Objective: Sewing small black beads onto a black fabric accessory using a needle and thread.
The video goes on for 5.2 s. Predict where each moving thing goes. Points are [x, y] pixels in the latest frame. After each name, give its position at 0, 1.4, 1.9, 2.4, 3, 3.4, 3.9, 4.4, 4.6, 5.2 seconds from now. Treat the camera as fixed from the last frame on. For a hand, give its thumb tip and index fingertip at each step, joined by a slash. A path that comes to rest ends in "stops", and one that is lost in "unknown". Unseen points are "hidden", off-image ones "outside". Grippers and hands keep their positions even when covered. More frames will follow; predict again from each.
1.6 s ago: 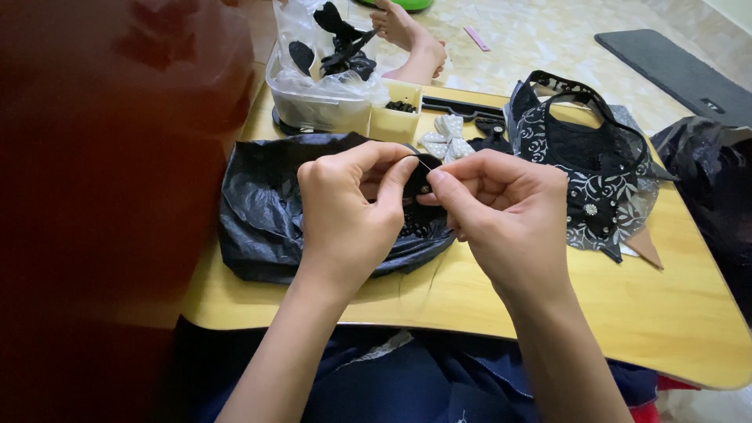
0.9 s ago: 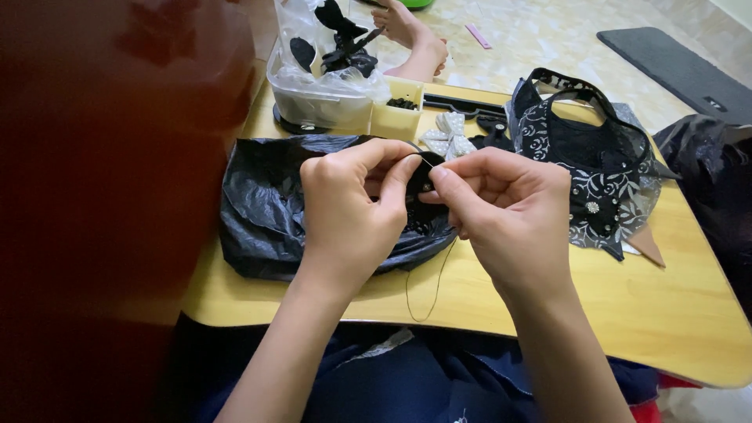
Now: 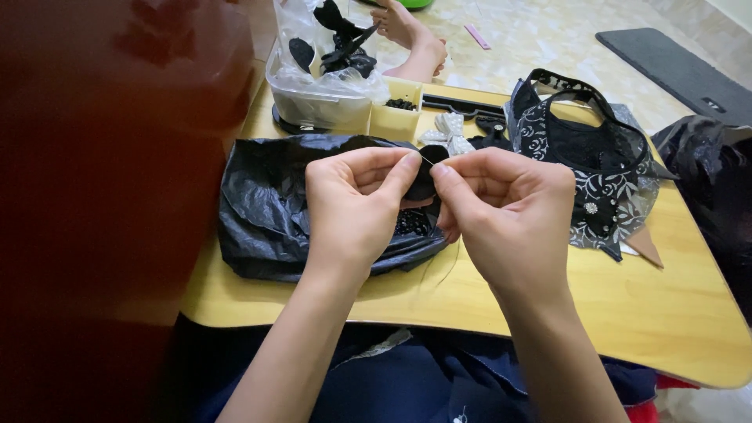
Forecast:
black fabric bow: [424, 174] [425, 178] [424, 182] [448, 194] [594, 119] [513, 128] [525, 122] [538, 125] [528, 103] [525, 156]
sewing needle with black thread: [428, 161] [427, 167] [430, 172] [451, 164] [682, 128] [681, 122] [677, 127] [700, 140] [714, 151] [626, 140]
left hand: [414, 163]/[417, 161] [416, 171]/[417, 163] [413, 166]/[417, 160] [446, 188]/[454, 177] [598, 120]/[611, 121] [535, 115]/[525, 116] [545, 115]/[539, 118] [558, 106]/[556, 113] [545, 78]/[546, 82] [544, 138]/[550, 138]
right hand: [441, 173]/[437, 176] [436, 177]/[431, 178] [430, 197]/[434, 174] [462, 163]/[454, 163] [696, 126]/[677, 135] [697, 122]/[670, 135] [691, 127]/[668, 142] [706, 143]/[689, 155] [720, 156]/[708, 163] [629, 138]/[638, 139]

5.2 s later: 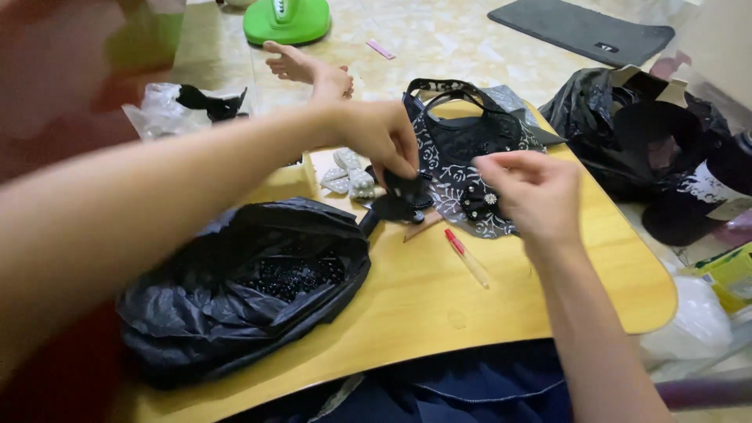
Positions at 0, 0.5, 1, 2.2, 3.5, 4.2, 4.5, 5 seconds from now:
black fabric bow: [399, 195] [402, 210] [349, 216] [310, 242] [323, 253] [324, 260] [322, 265] [316, 268]
sewing needle with black thread: [475, 162] [417, 193] [372, 194] [339, 221] [341, 231] [346, 218] [336, 233] [337, 236]
left hand: [410, 175]/[417, 172] [411, 186]/[418, 186] [345, 203]/[353, 197] [314, 228]/[321, 219] [332, 233]/[336, 227] [328, 232]/[334, 229] [326, 235]/[333, 231] [320, 247]/[327, 243]
right hand: [475, 162]/[486, 158] [416, 199]/[416, 213] [374, 199]/[365, 208] [344, 222]/[338, 239] [345, 235]/[348, 234] [354, 213]/[346, 213] [338, 229]/[334, 231] [348, 236]/[344, 242]

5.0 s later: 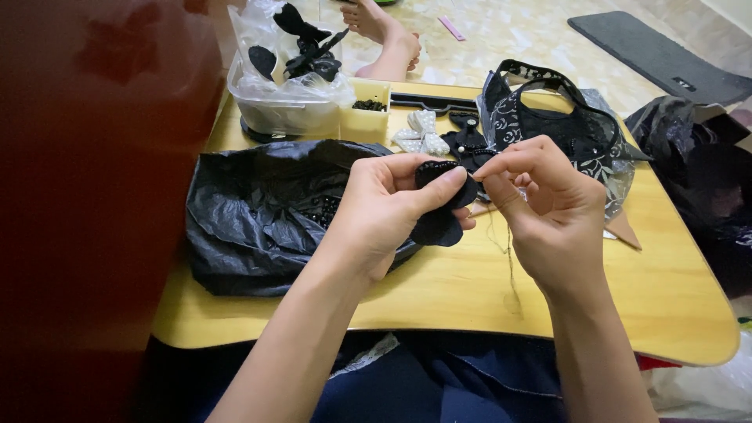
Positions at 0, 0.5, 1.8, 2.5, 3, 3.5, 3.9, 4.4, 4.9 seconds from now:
black fabric bow: [444, 202] [443, 202] [450, 210] [463, 206] [459, 204] [455, 204] [453, 203] [454, 207] [440, 205]
sewing needle with black thread: [471, 175] [470, 176] [482, 178] [488, 186] [485, 175] [483, 175] [484, 176] [482, 176] [443, 172]
left hand: [459, 179]/[460, 179] [459, 180]/[460, 180] [464, 181]/[468, 188] [473, 182]/[473, 181] [469, 182]/[469, 177] [467, 180]/[470, 183] [467, 181]/[468, 186] [466, 186]/[470, 180] [445, 185]/[448, 185]
right hand: [481, 178]/[481, 182] [480, 181]/[479, 179] [483, 189]/[476, 182] [474, 202]/[472, 181] [485, 193]/[481, 178] [490, 191]/[483, 176] [490, 193]/[488, 177] [497, 189]/[489, 178] [445, 186]/[452, 170]

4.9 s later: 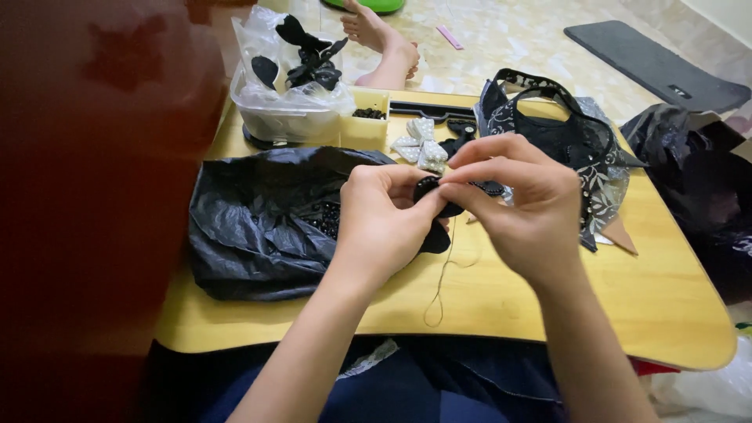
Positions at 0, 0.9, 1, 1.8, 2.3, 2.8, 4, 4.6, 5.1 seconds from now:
black fabric bow: [438, 211] [319, 163] [353, 174] [397, 183] [400, 184] [429, 205] hidden hidden hidden
sewing needle with black thread: [441, 180] [523, 164] [494, 159] [436, 170] [442, 175] [501, 174] [376, 222] [374, 226] [361, 227]
left hand: [443, 193]/[446, 193] [335, 154]/[331, 147] [367, 156]/[361, 150] [400, 160]/[406, 163] [402, 166]/[405, 161] [414, 195]/[411, 211] [341, 246]/[337, 215] [339, 254]/[336, 215] [337, 252]/[339, 217]
right hand: [443, 194]/[450, 178] [533, 158]/[531, 161] [495, 163]/[504, 154] [442, 169]/[444, 166] [447, 173]/[450, 172] [520, 179]/[513, 180] [392, 233]/[387, 224] [389, 234]/[382, 226] [383, 231]/[365, 230]

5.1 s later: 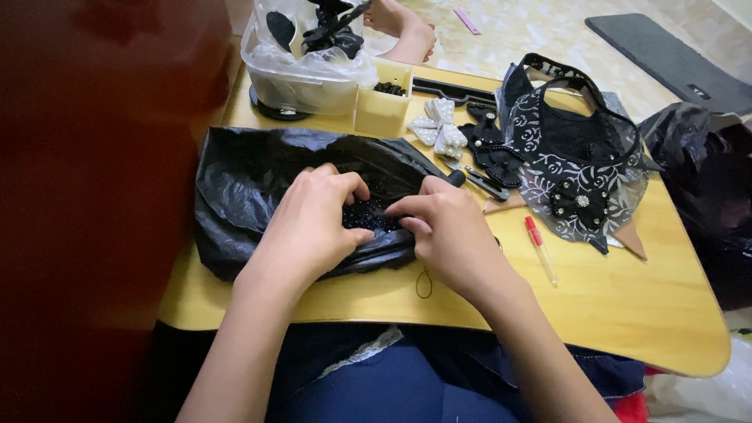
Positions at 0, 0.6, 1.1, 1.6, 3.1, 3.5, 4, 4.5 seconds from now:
sewing needle with black thread: [385, 215] [393, 217] [392, 218] [389, 219] [393, 216] [397, 214] stops
right hand: [409, 221]/[390, 218] [405, 226]/[399, 223] [405, 226]/[397, 224] [405, 225]/[394, 225] [408, 222]/[401, 224] [411, 223]/[404, 222] stops

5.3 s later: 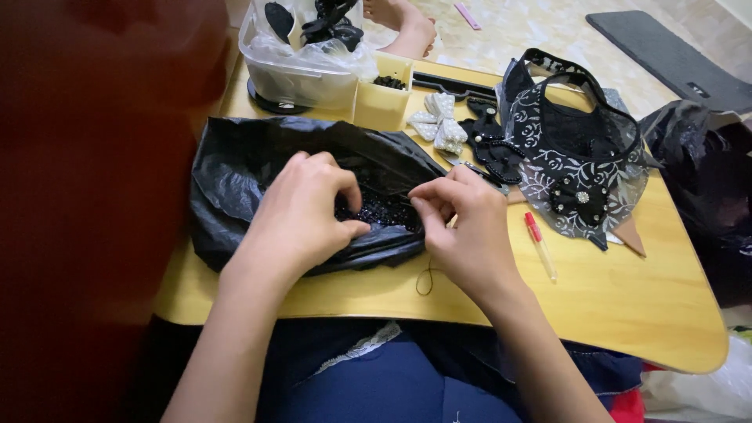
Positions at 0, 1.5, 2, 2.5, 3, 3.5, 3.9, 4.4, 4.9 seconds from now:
sewing needle with black thread: [405, 195] [387, 217] [389, 216] [388, 217] [384, 217] [384, 211] [396, 199] [398, 214] [390, 216]
left hand: [357, 230]/[355, 217] [354, 218]/[355, 210] [355, 218]/[356, 209] [353, 220]/[354, 210] [352, 220]/[355, 210] [351, 219]/[354, 209] [350, 229]/[355, 205] stops
right hand: [417, 203]/[410, 203] [407, 226]/[390, 219] [405, 225]/[396, 224] [406, 226]/[395, 224] [400, 224]/[388, 223] [407, 221]/[386, 213] [420, 207]/[402, 207] [409, 220]/[407, 221] [402, 223]/[399, 223]

